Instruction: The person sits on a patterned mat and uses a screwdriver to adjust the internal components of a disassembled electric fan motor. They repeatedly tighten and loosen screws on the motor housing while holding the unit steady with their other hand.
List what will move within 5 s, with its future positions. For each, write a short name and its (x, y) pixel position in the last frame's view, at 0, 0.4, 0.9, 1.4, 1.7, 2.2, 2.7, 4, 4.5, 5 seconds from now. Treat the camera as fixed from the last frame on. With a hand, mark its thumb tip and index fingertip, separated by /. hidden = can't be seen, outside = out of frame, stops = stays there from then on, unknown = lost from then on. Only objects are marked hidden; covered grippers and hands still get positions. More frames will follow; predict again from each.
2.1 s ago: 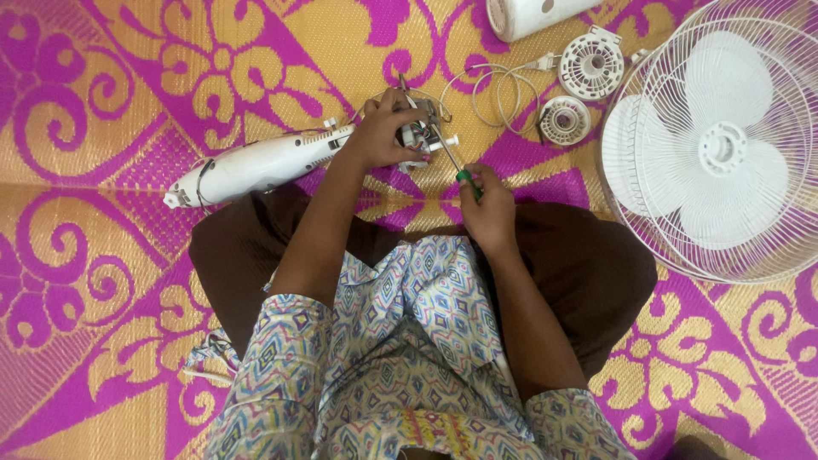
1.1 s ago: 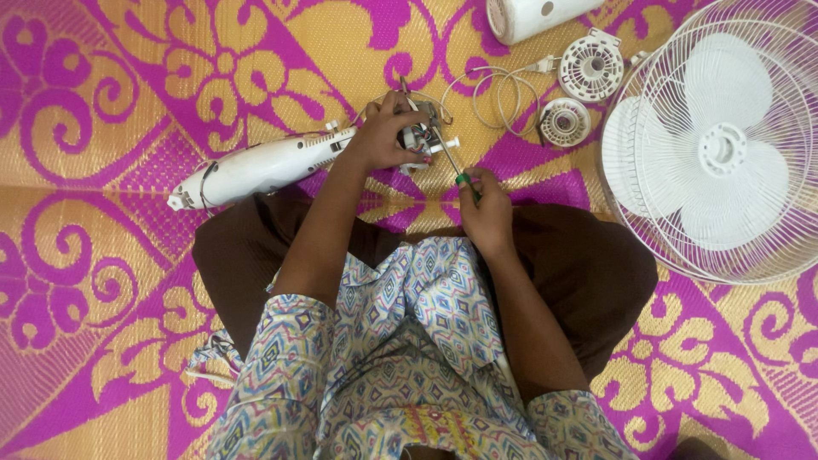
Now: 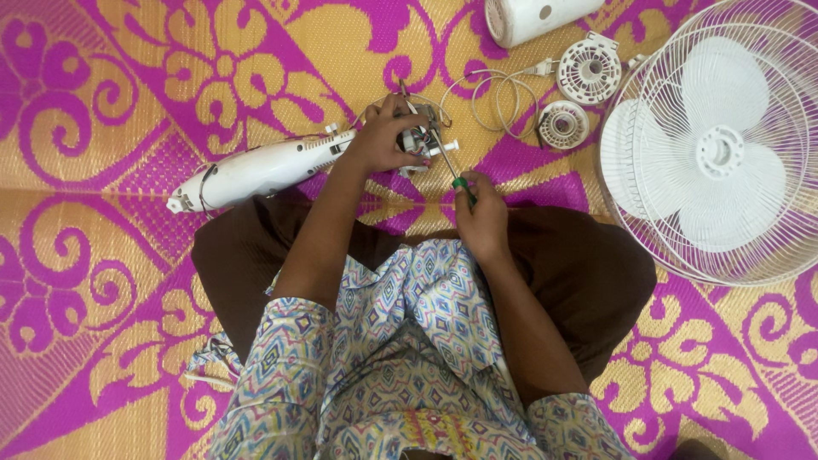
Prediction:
green-handled screwdriver: (456, 176) (457, 177) (462, 170) (471, 163) (466, 134) stops
left hand: (425, 173)/(425, 128) (424, 173)/(425, 130) (425, 175)/(424, 129) (431, 183)/(433, 151) (430, 180)/(433, 152) (428, 182)/(432, 151) (433, 185)/(436, 158) stops
right hand: (461, 190)/(465, 176) (461, 189)/(467, 172) (476, 189)/(470, 173) (475, 179)/(480, 164) (452, 150)/(455, 152) (438, 146)/(440, 153) (441, 151)/(443, 153) (445, 151)/(449, 152) (440, 151)/(445, 152) (441, 152)/(441, 152)

